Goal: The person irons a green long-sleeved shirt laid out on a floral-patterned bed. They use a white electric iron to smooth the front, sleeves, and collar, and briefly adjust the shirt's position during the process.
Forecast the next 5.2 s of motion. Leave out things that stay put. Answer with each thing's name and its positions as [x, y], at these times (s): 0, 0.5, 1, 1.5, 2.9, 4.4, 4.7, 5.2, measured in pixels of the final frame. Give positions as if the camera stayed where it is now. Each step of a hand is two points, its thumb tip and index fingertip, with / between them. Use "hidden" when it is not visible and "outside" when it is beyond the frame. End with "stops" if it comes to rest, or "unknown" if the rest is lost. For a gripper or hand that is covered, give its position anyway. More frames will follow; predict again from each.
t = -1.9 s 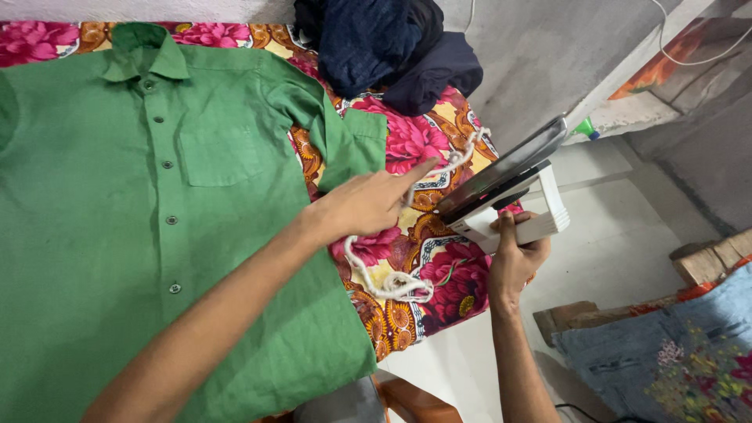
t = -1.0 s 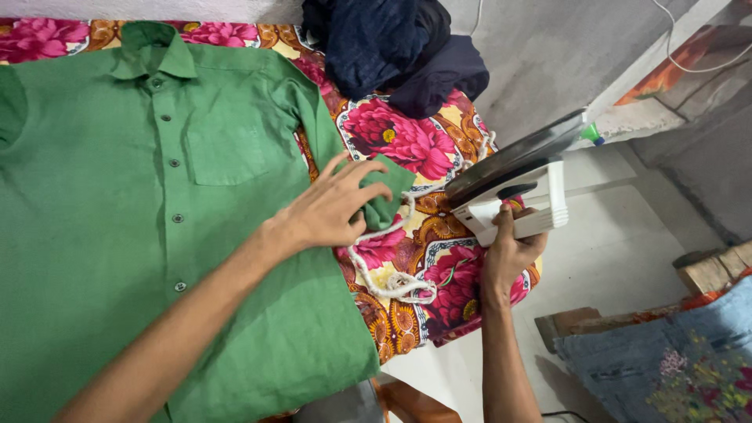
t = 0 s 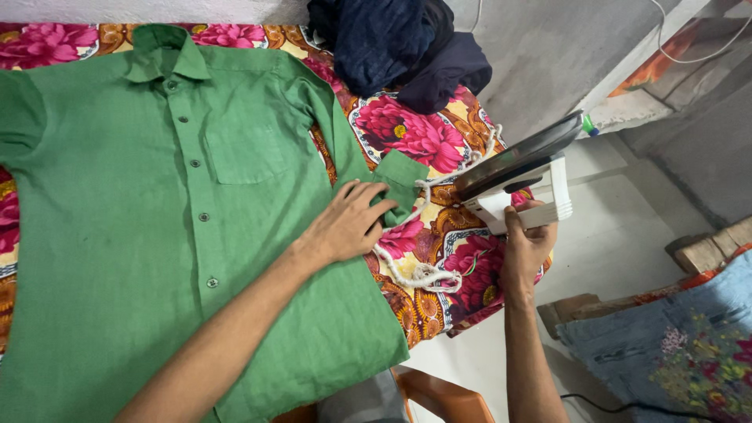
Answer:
green long-sleeved shirt: [197, 214] [200, 221] [191, 218] [200, 210] [173, 253] [187, 250] stops
white electric iron: [522, 179] [514, 195] stops
left hand: [377, 224]/[392, 203] [377, 214]/[386, 201] [366, 191]/[371, 168] [336, 155]/[348, 145] [289, 360]/[241, 293] outside/[297, 403] outside/[297, 396] [389, 405]/[387, 395]
right hand: [509, 210]/[524, 207] [547, 253]/[597, 250] [390, 186]/[382, 165] [422, 163]/[412, 152] [311, 293]/[326, 243] [310, 147]/[320, 132] [310, 134]/[308, 128] [318, 130]/[311, 126]

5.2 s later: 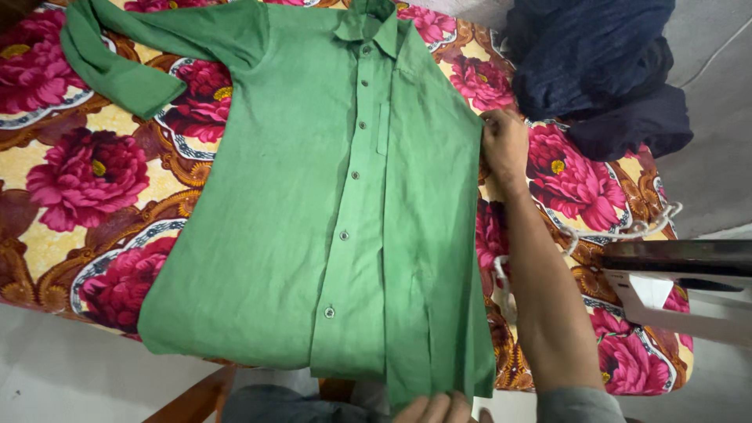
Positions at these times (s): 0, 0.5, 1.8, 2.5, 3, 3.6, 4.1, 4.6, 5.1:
left hand: [472, 411]/[478, 403] [470, 403]/[484, 398] [386, 408]/[375, 422] [396, 394]/[407, 344] [368, 383]/[400, 341] [386, 400]/[393, 365] [379, 384]/[386, 378] [379, 395]/[385, 385] [394, 414]/[400, 392]
right hand: [489, 120]/[484, 114] [486, 125]/[483, 117] [483, 124]/[479, 115] [478, 393]/[488, 347] [490, 403]/[490, 392] [486, 410]/[485, 399] [491, 404]/[491, 395] [482, 403]/[476, 392] [477, 387]/[485, 354]

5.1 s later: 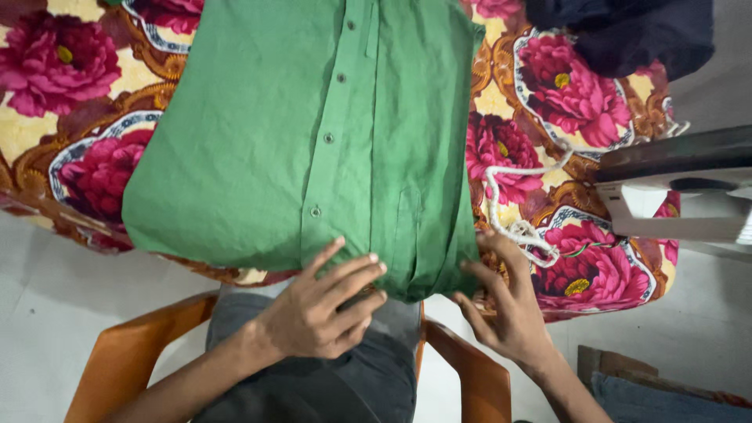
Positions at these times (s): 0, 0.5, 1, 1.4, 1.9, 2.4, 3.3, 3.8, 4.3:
white electric iron: [681, 182] [681, 182] [681, 182] [681, 182] [705, 159] [624, 89] outside [420, 22] outside
left hand: [372, 316]/[379, 296] [412, 52]/outside [418, 52]/[413, 6] [430, 127]/[429, 67] [448, 165]/[453, 112] [428, 172]/[433, 121] [372, 95]/[371, 48] stops
right hand: [456, 295]/[465, 262] [413, 68]/[434, 24] [435, 43]/[472, 5] [468, 159]/[514, 108] [651, 204]/[729, 202] [647, 96]/[650, 82] outside outside outside

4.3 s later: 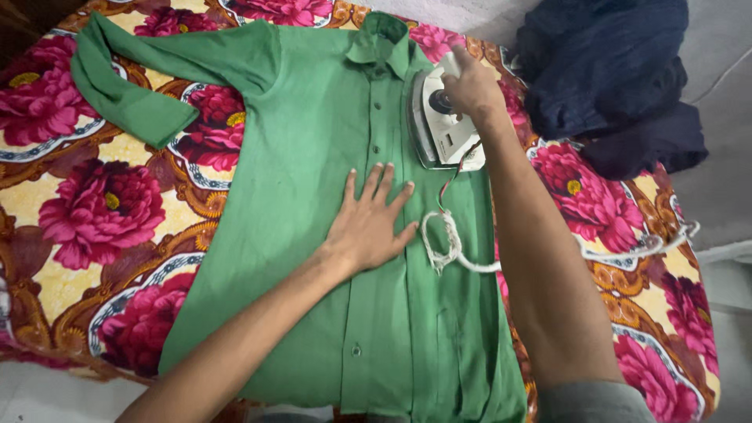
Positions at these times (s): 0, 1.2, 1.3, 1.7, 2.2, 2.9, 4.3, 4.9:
white electric iron: [444, 118] [475, 256] [473, 258] [478, 286] [473, 162] [481, 209] [482, 247] [480, 174]
left hand: [413, 226]/[407, 183] outside/[498, 381] outside/[505, 412] outside/[493, 417] [447, 326]/[468, 277] [482, 407]/[501, 335] [452, 411]/[503, 362] outside/[501, 366]
right hand: [445, 78]/[457, 46] [501, 239]/[494, 219] [505, 244]/[494, 222] [512, 272]/[509, 250] [498, 144]/[504, 125] [510, 193]/[504, 176] [505, 233]/[513, 221] [493, 157]/[512, 147]

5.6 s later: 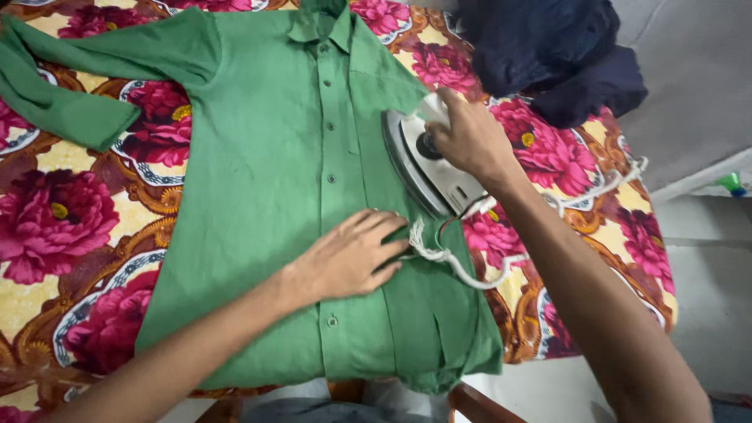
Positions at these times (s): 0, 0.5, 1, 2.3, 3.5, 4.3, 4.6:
white electric iron: [431, 159] [412, 116] [408, 135] [397, 74] [392, 79] [402, 90] [399, 68]
left hand: [398, 268]/[405, 243] [393, 268]/[408, 240] [361, 170]/[356, 128] [360, 160]/[356, 122] [355, 167]/[355, 125] stops
right hand: [431, 124]/[440, 89] [405, 78]/[409, 38] [399, 98]/[404, 51] [393, 29]/outside [397, 39]/[398, 4] [408, 64]/[414, 9] [402, 40]/outside

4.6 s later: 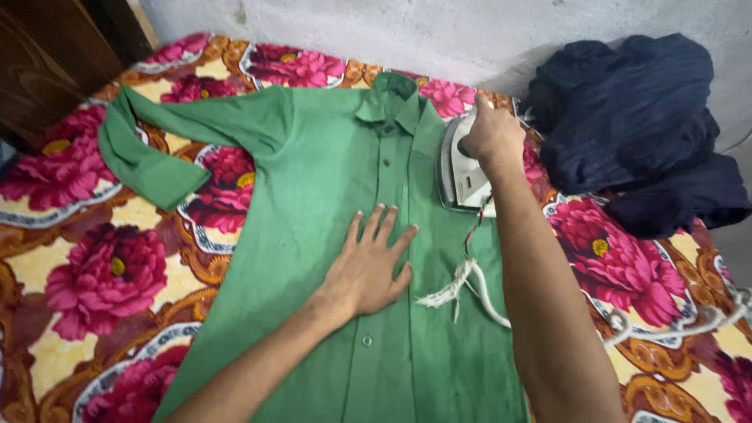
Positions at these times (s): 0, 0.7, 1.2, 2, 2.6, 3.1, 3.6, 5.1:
white electric iron: [465, 165] [470, 221] [479, 188] [485, 263] [466, 247] [473, 254] [469, 257] [507, 360]
left hand: [406, 266]/[410, 224] [412, 273]/[415, 232] [413, 268]/[415, 228] outside/[460, 376] outside/[462, 377] outside/[465, 401] outside/[467, 403] outside
right hand: [472, 140]/[479, 96] [482, 191]/[485, 150] [487, 160]/[493, 125] [494, 238]/[484, 184] [473, 220]/[458, 180] [493, 228]/[484, 182] [479, 241]/[478, 214] [530, 345]/[518, 320]

